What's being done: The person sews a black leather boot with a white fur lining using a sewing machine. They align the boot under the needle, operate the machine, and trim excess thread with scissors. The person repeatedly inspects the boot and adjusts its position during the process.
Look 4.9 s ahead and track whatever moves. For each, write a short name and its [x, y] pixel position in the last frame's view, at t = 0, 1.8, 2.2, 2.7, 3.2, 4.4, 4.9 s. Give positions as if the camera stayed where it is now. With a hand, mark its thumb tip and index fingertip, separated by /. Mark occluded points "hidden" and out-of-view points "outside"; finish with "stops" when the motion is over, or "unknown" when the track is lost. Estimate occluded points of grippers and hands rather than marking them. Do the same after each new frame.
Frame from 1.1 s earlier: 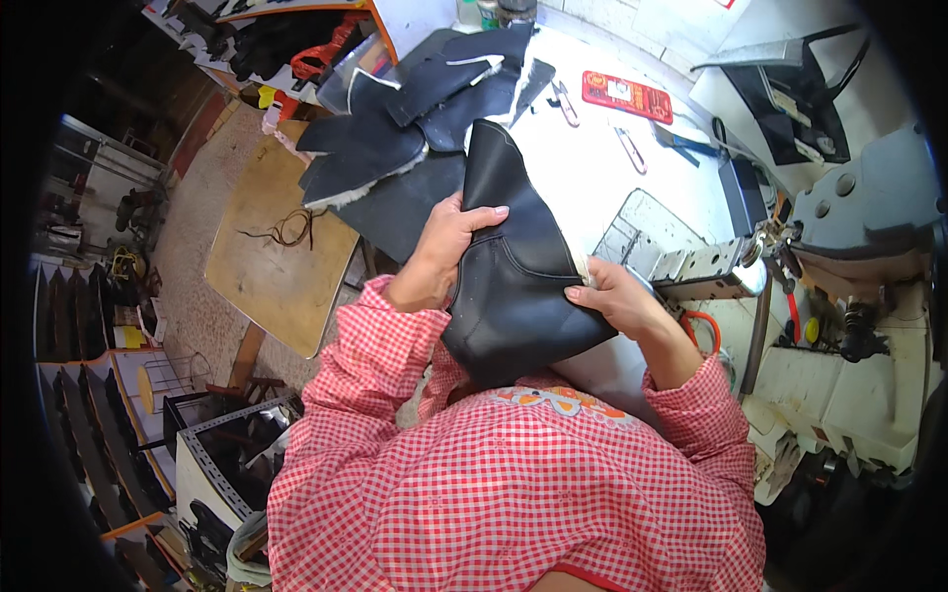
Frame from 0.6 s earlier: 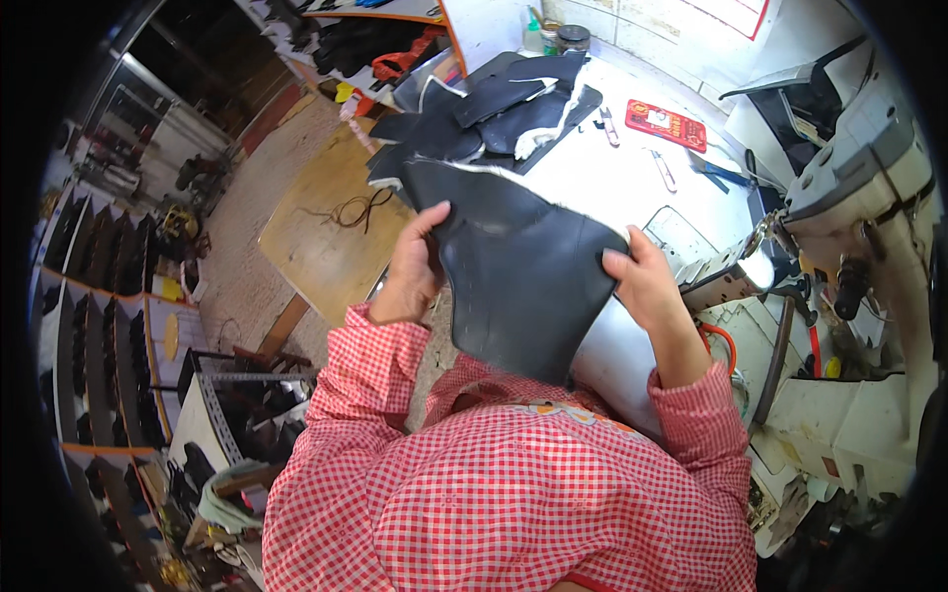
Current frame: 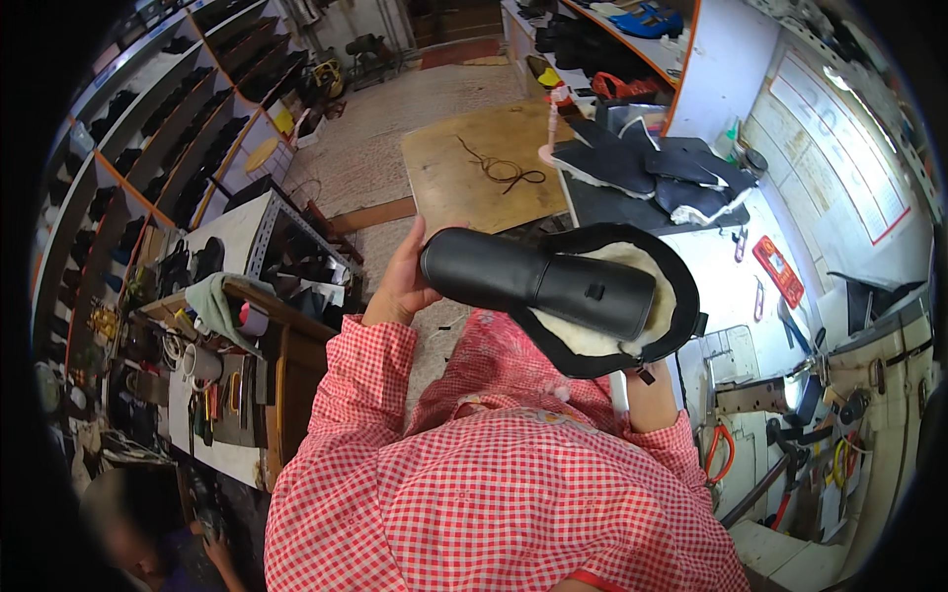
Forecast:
black fur-lined leather boot upper: [563, 289] [441, 283] [468, 293] [460, 319] [421, 351] [370, 374] [377, 375]
left hand: [427, 220]/[464, 230] [335, 305]/[351, 291] [353, 333]/[369, 320] [334, 375]/[346, 356] [356, 386]/[376, 373] [398, 428]/[405, 410] [354, 479]/[382, 412]
right hand: [636, 301]/[618, 259] [438, 285]/[431, 292] [459, 290]/[448, 300] [461, 311]/[449, 324] [434, 303]/[428, 318] [361, 341]/[327, 330] [417, 385]/[411, 384]

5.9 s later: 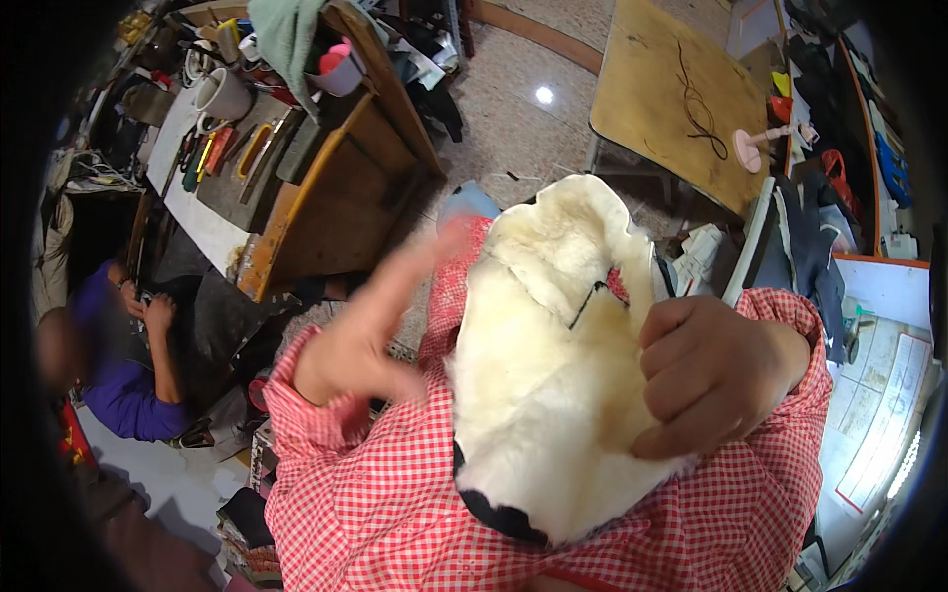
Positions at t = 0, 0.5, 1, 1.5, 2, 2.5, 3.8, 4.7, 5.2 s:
black fur-lined leather boot upper: [560, 363] [572, 301] [573, 268] [570, 373] [556, 372] [550, 350] [481, 200] [438, 269] [436, 256]
left hand: [448, 390]/[470, 235] [494, 407]/[521, 354] [510, 353]/[526, 301] [483, 469]/[519, 444] [458, 433]/[457, 427] [496, 542]/[574, 390] [368, 217]/[378, 215] [341, 221]/[348, 220] [335, 196]/[341, 194]
right hand: [668, 464]/[653, 443] [658, 305]/[666, 284] [664, 304]/[668, 278] [657, 471]/[609, 470] [657, 469]/[614, 478] [643, 403]/[596, 388] [553, 210]/[532, 207] [506, 296]/[468, 211] [487, 270]/[479, 224]

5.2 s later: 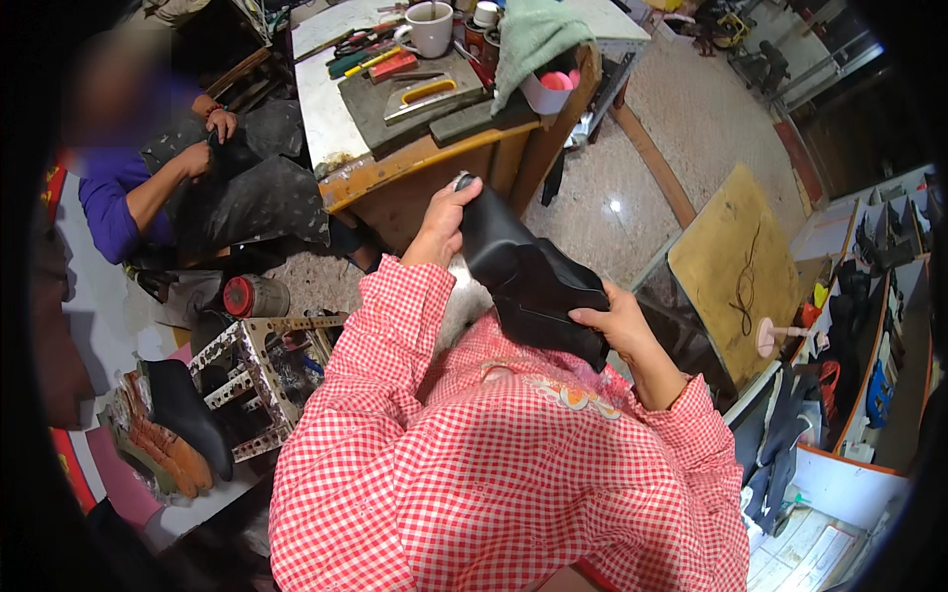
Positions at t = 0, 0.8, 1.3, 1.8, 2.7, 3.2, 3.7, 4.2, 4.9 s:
black fur-lined leather boot upper: [530, 281] [491, 209] [470, 195] [432, 184] [490, 260] [515, 293] [512, 253] [541, 270] [545, 244]
left hand: [478, 179]/[481, 182] [463, 183]/[472, 179] [435, 181]/[438, 154] [402, 193]/[393, 143] [483, 266]/[497, 204] [471, 317]/[484, 287] [475, 264]/[493, 233] [479, 327]/[508, 254] [450, 267]/[461, 246]
right hand: [569, 316]/[576, 279] [527, 281]/[544, 224] [517, 258]/[518, 199] [480, 247]/[497, 169] [525, 265]/[518, 244] [572, 288]/[561, 248] [581, 251]/[600, 193] [597, 271]/[590, 243] [621, 234]/[612, 214]

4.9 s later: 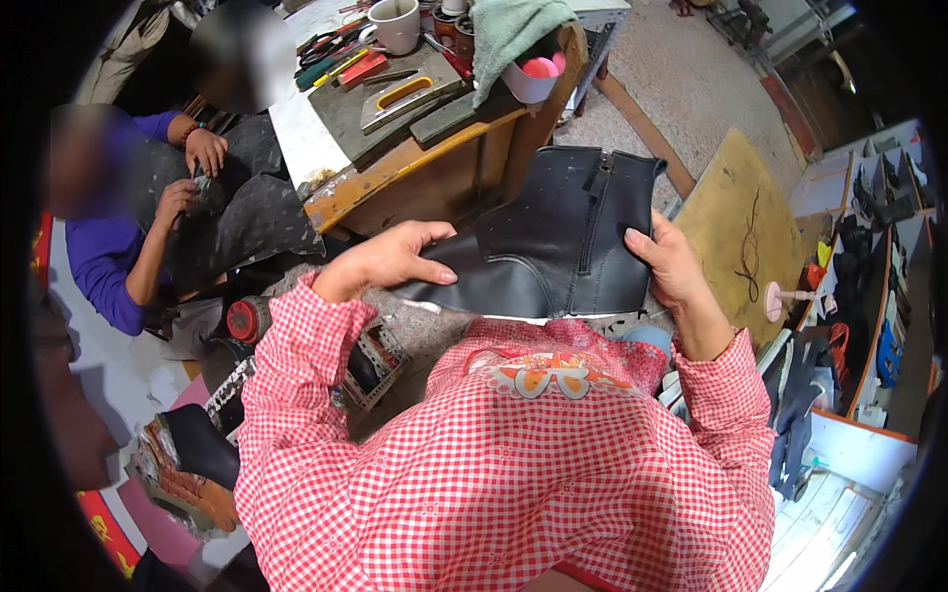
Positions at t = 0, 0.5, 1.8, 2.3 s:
black fur-lined leather boot upper: [548, 249] [527, 232] [425, 304] [510, 276]
left hand: [452, 283]/[460, 258] [408, 185]/[430, 180] [336, 325]/[336, 309] [371, 291]/[396, 271]
right hand: [626, 231]/[614, 207] [591, 286]/[604, 253] [508, 304]/[493, 272] [557, 305]/[548, 272]

